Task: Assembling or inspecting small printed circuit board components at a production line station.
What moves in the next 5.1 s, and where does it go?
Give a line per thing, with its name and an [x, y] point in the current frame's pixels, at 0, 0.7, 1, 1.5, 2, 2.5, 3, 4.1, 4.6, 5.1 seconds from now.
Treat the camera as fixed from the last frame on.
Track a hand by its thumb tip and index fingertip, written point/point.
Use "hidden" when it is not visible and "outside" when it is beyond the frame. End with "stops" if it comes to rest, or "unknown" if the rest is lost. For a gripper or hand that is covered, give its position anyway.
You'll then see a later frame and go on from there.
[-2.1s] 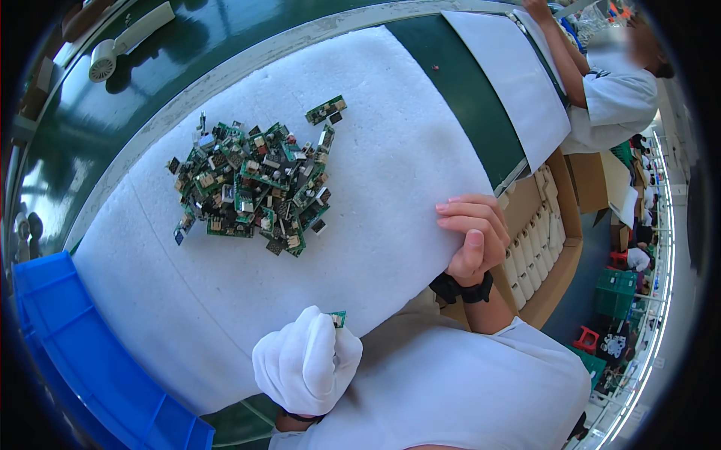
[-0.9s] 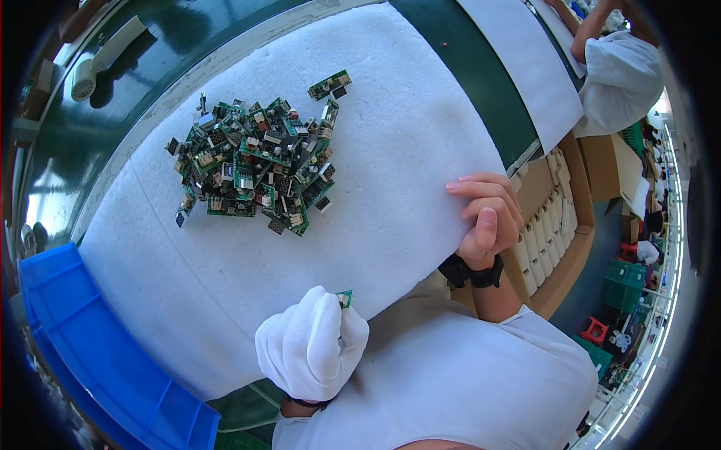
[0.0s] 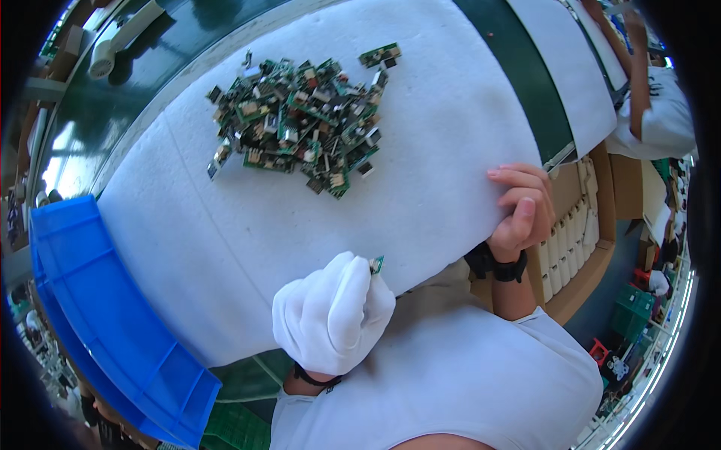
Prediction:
small green circuit board: [375, 265] [363, 260] [362, 242] [357, 240] [353, 241] [361, 227] [329, 262] hidden hidden hidden
left hand: [351, 270]/[365, 261] [357, 264]/[351, 258] [356, 258]/[351, 245] [344, 256]/[344, 245] [350, 258]/[340, 245] [346, 241]/[349, 228] [328, 267]/[300, 254] [336, 255]/[351, 229] [343, 253]/[361, 236] [352, 250]/[365, 234]
right hand: [522, 197]/[506, 201] [526, 199]/[508, 199] [524, 195]/[506, 197] [521, 197]/[504, 197] [523, 195]/[505, 195] [525, 198]/[505, 198] [523, 194]/[505, 196] [523, 201]/[505, 203] [515, 192]/[501, 200] [497, 176]/[499, 190]

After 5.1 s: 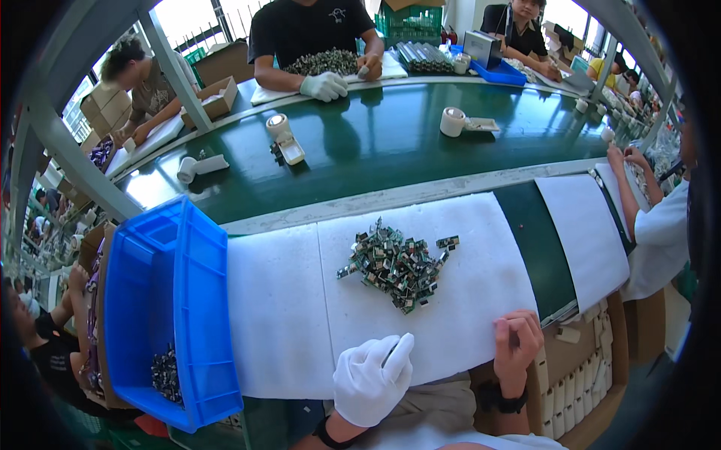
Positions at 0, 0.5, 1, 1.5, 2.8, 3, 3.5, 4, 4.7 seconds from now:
small green circuit board: hidden hidden hidden hidden hidden hidden [437, 357] [429, 333] [434, 343]
white handheld fan housing: [463, 124] [463, 124] [445, 125] [449, 130] [481, 316] [478, 313] [476, 311] [478, 318] [478, 312]
left hand: [396, 353]/[411, 338] [395, 348]/[410, 334] [401, 339]/[412, 325] [399, 338]/[409, 323] [447, 395]/[470, 381] [447, 395]/[469, 381] [426, 365]/[432, 343] [421, 341]/[423, 317] [430, 355]/[430, 324]
right hand: [503, 321]/[504, 332] [498, 226]/[503, 220] [455, 139]/[459, 124] [463, 140]/[462, 134] [466, 330]/[462, 317] [463, 327]/[459, 318] [458, 324]/[458, 316] [452, 342]/[452, 335] [452, 345]/[451, 339]

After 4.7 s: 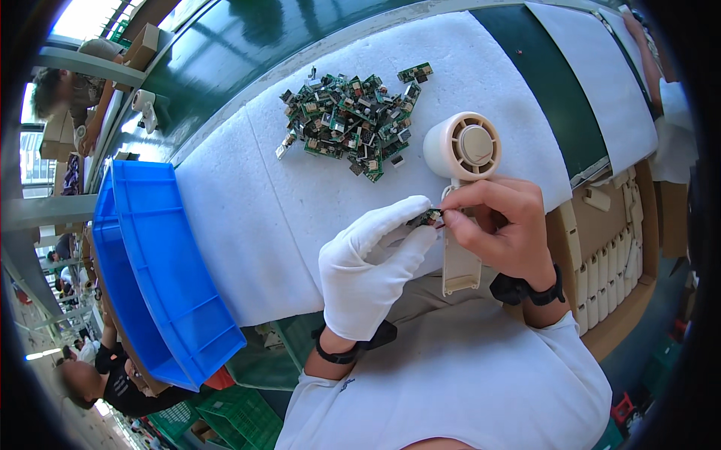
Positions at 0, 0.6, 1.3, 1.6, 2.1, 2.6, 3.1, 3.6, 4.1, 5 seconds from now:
small green circuit board: [427, 218] [428, 216] [439, 234] [437, 234] [427, 224] [427, 213] [427, 215] [429, 212] [441, 224] [438, 233]
white handheld fan housing: [462, 178] [464, 182] [461, 196] [455, 198] [457, 187] [459, 188] [458, 189] [458, 187] [458, 193] [458, 199]
left hand: [425, 237]/[416, 193] [426, 237]/[420, 198] [431, 254]/[436, 214] [424, 248]/[434, 215] [420, 242]/[420, 206] [420, 232]/[421, 199] [416, 238]/[417, 203] [422, 228]/[421, 194] [422, 237]/[430, 210] [422, 245]/[430, 219]
right hand: [453, 218]/[449, 210] [450, 220]/[452, 213] [451, 237]/[457, 222] [449, 238]/[453, 224] [445, 245]/[443, 238] [446, 239]/[444, 226] [435, 246]/[428, 243] [455, 221]/[451, 209] [459, 229]/[457, 211] [457, 235]/[484, 232]

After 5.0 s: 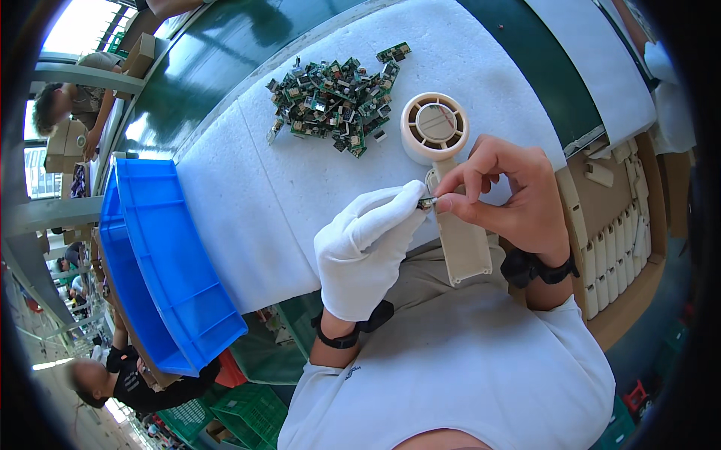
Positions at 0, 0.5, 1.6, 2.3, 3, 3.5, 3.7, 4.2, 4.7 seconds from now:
small green circuit board: [427, 204] [418, 203] [360, 214] [367, 212] [371, 214] outside outside [215, 5] [215, 5]
white handheld fan housing: [445, 169] [439, 170] [429, 180] [429, 183] [433, 187] outside outside [197, 73] [197, 73]
left hand: [414, 219]/[418, 190] [415, 215]/[412, 188] [413, 233]/[402, 204] [415, 236]/[401, 209] [426, 247]/[418, 219] [439, 210]/[431, 183] [432, 206]/[427, 180] [391, 228]/[379, 199] [340, 229]/[331, 204]
right hand: [446, 205]/[473, 200] [437, 213]/[465, 212] [419, 231]/[456, 240] [419, 231]/[454, 220] [449, 165]/[452, 112] outside outside [435, 323]/[417, 320] [391, 359]/[392, 361]

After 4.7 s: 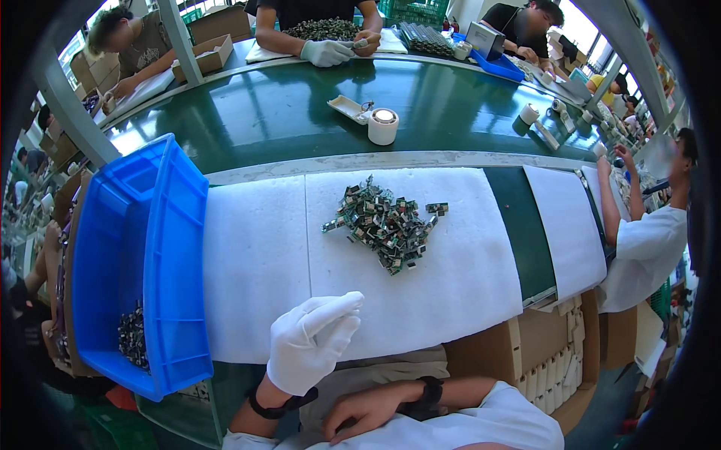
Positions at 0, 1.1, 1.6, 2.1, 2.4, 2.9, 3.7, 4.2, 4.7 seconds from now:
left hand: [349, 320]/[355, 299] [351, 322]/[356, 301] [354, 321]/[358, 299] [352, 319]/[358, 300] [354, 323]/[359, 304] [363, 318]/[373, 294] [357, 324]/[364, 305] unknown
right hand: [337, 443]/[332, 445] [322, 442]/[321, 445] [328, 449]/[319, 448] [331, 439]/[344, 440] [334, 444]/[344, 443] [385, 417]/[373, 413] [444, 286]/[447, 284] [444, 286]/[447, 285] unknown

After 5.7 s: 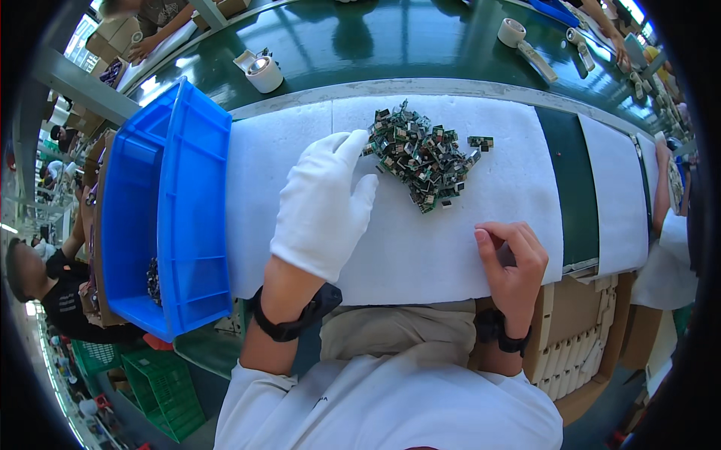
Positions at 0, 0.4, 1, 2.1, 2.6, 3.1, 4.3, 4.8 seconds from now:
small green circuit board: [367, 150] [359, 186] [434, 258] hidden [450, 266] [450, 267] hidden [447, 255]
left hand: [364, 174]/[362, 140] [358, 197]/[363, 172] [421, 269]/[433, 248] unknown
right hand: [482, 230]/[485, 229] [480, 239]/[484, 238] [472, 241]/[476, 239] [472, 241]/[476, 238] unknown

